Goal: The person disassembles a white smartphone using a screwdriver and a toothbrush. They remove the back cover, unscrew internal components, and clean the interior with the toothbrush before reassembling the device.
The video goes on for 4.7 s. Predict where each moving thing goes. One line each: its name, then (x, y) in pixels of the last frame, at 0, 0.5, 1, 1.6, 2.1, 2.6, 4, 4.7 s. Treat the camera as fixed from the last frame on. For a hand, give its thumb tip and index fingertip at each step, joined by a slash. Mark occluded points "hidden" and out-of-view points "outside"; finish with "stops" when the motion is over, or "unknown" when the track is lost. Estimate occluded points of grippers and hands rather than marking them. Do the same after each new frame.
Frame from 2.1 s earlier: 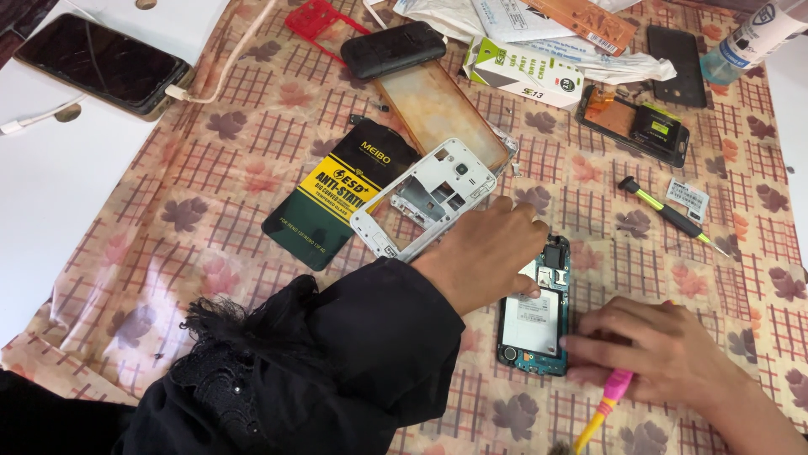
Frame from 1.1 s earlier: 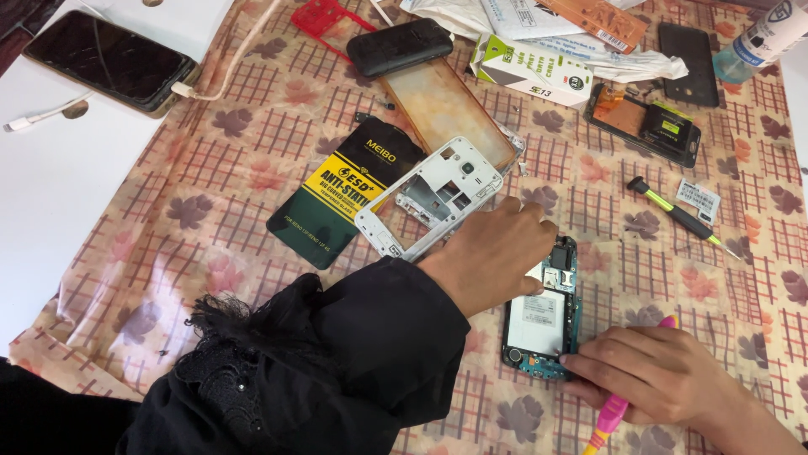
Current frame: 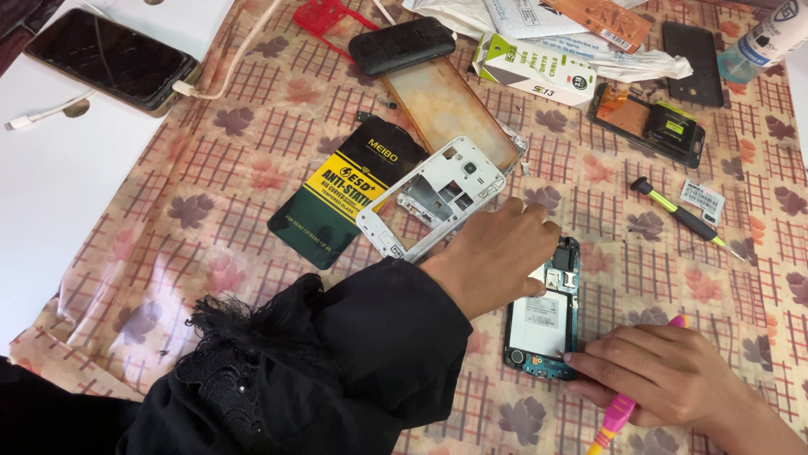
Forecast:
pink and yellow toothbrush: (619, 412) (620, 411) (632, 386) (632, 385) (633, 382) (724, 302) (785, 226) outside
white phone midframe: (431, 202) (431, 202) (431, 202) (431, 202) (431, 202) (431, 202) (492, 176) (533, 299)
left hand: (537, 293)/(537, 242) (538, 302)/(534, 243) (541, 290)/(549, 259) (557, 300)/(560, 294) (553, 295)/(557, 295) (548, 283)/(579, 284) (486, 223)/(487, 131) (548, 263)/(523, 211)
right hand: (574, 382)/(576, 357) (576, 385)/(576, 357) (596, 355)/(584, 328) (595, 359)/(586, 330) (596, 353)/(590, 332) (687, 283)/(681, 259) (772, 232)/(804, 214) (725, 215)/(728, 211)

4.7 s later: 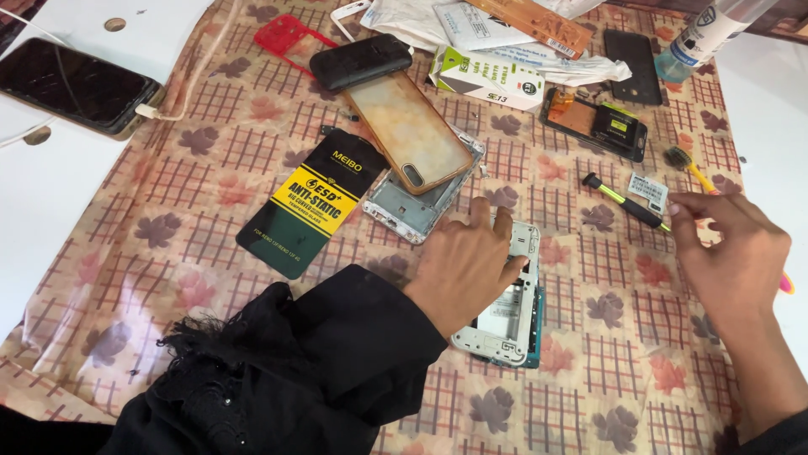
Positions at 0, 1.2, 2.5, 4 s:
smartphone body with teal circuit board: (508, 303) (503, 302) (509, 304) (523, 329)
white phone midframe: (508, 296) (498, 297) (509, 302) (523, 327)
left hand: (521, 261)/(494, 212) (491, 285)/(481, 233) (503, 295)/(502, 234) (543, 284)/(537, 238)
right hand: (680, 204)/(682, 200) (553, 324)/(548, 304) (563, 310)/(553, 298) (579, 261)/(556, 264)

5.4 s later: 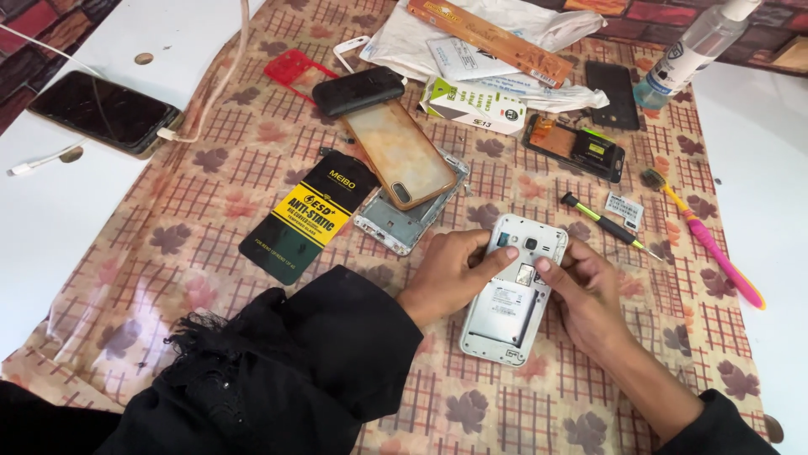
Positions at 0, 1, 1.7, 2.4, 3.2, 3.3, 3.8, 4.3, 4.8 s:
smartphone body with teal circuit board: (514, 292) (533, 223) (527, 292) (520, 322) (522, 323) (521, 325) (524, 316) (524, 311) (507, 310)
white phone midframe: (514, 289) (533, 221) (527, 290) (520, 319) (521, 320) (521, 322) (524, 314) (524, 308) (507, 308)
left hand: (515, 254)/(500, 264) (501, 274)/(485, 269) (509, 265)/(499, 267) (515, 254)/(506, 265) (522, 254)/(514, 260) (521, 253)/(511, 262) (526, 256)/(518, 258) (525, 256)/(518, 255) (510, 259)/(503, 233)
right hand: (541, 265)/(536, 251) (530, 284)/(529, 256) (566, 264)/(546, 254) (566, 268)/(544, 265) (566, 264)/(548, 264) (565, 264)/(545, 263) (577, 260)/(558, 259) (566, 271)/(553, 261) (636, 224)/(641, 221)

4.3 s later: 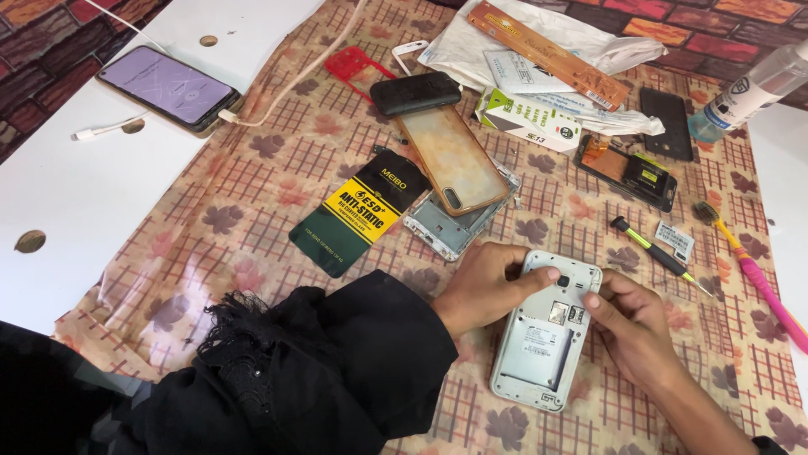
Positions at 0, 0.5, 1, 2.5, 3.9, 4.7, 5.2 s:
smartphone body with teal circuit board: (545, 331) (531, 328) (529, 333) (534, 336) stops
white phone midframe: (545, 329) (531, 326) (529, 330) (534, 333) stops
black and green screwdriver: (658, 253) (658, 253) (655, 258) (660, 248) (658, 305) (663, 297) (641, 292)
left hand: (555, 275)/(546, 274) (539, 278)/(533, 250) (533, 326)/(530, 249) (540, 333)/(527, 259) (557, 310)/(554, 302) (558, 314)/(561, 308) (553, 289)/(544, 288)
right hand: (591, 296)/(577, 284) (672, 257)/(677, 254) (670, 272)/(673, 246) (638, 266)/(661, 243) (622, 315)/(664, 291) (635, 314)/(779, 296) (616, 313)/(705, 291)

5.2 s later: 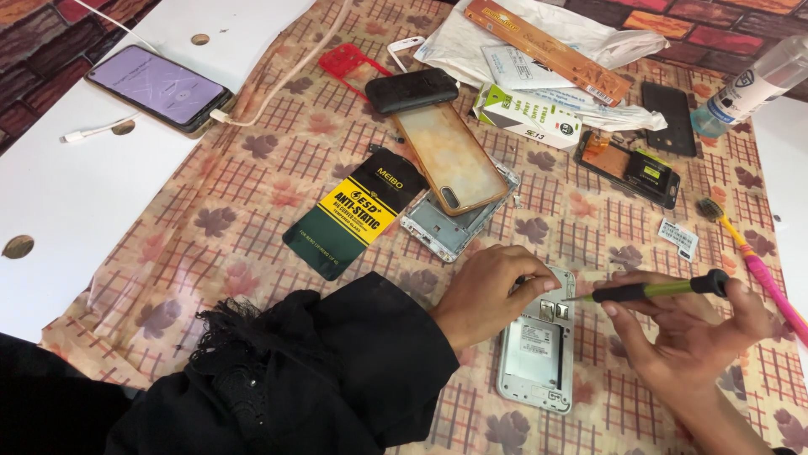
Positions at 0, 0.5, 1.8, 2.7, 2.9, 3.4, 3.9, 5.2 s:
black and green screwdriver: (644, 291) (635, 281) (630, 288) (655, 299) (653, 301) (643, 311) (644, 309) (620, 274)
left hand: (554, 288)/(545, 287) (550, 284)/(552, 284) (544, 306)/(553, 289) (551, 313)/(550, 304) (551, 313)/(549, 306) (549, 310)/(544, 304) (551, 315)/(549, 292) (545, 307)/(540, 289)
right hand: (619, 312)/(710, 289) (611, 300)/(695, 276) (619, 301)/(693, 282) (642, 306)/(734, 297) (640, 309)/(734, 295) (631, 317)/(713, 312) (634, 312)/(722, 310) (600, 281)/(680, 249)

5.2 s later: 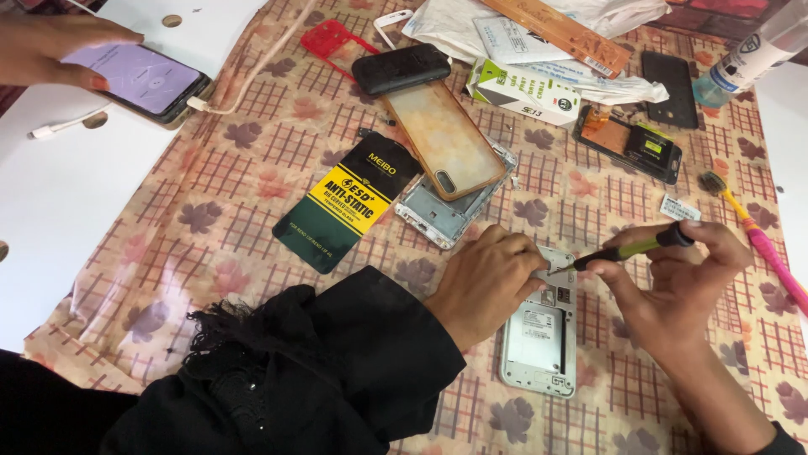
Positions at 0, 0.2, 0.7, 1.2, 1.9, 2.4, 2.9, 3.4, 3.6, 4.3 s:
black and green screwdriver: (620, 252) (609, 240) (606, 239) (598, 256) (597, 260) (596, 255) (595, 258) (592, 270) (596, 252) (710, 200)
left hand: (544, 287)/(539, 269) (540, 287)/(536, 270) (537, 289)/(532, 270) (536, 290)/(530, 272) (535, 288)/(529, 270) (533, 286)/(527, 269) (530, 286)/(524, 270) stops
right hand: (599, 259)/(681, 224) (596, 257)/(654, 211) (582, 250)/(651, 202) (575, 275)/(639, 233) (571, 280)/(638, 241) (575, 277)/(645, 236) (577, 282)/(641, 239) (560, 284)/(634, 258) (571, 281)/(634, 232) (671, 216)/(781, 188)

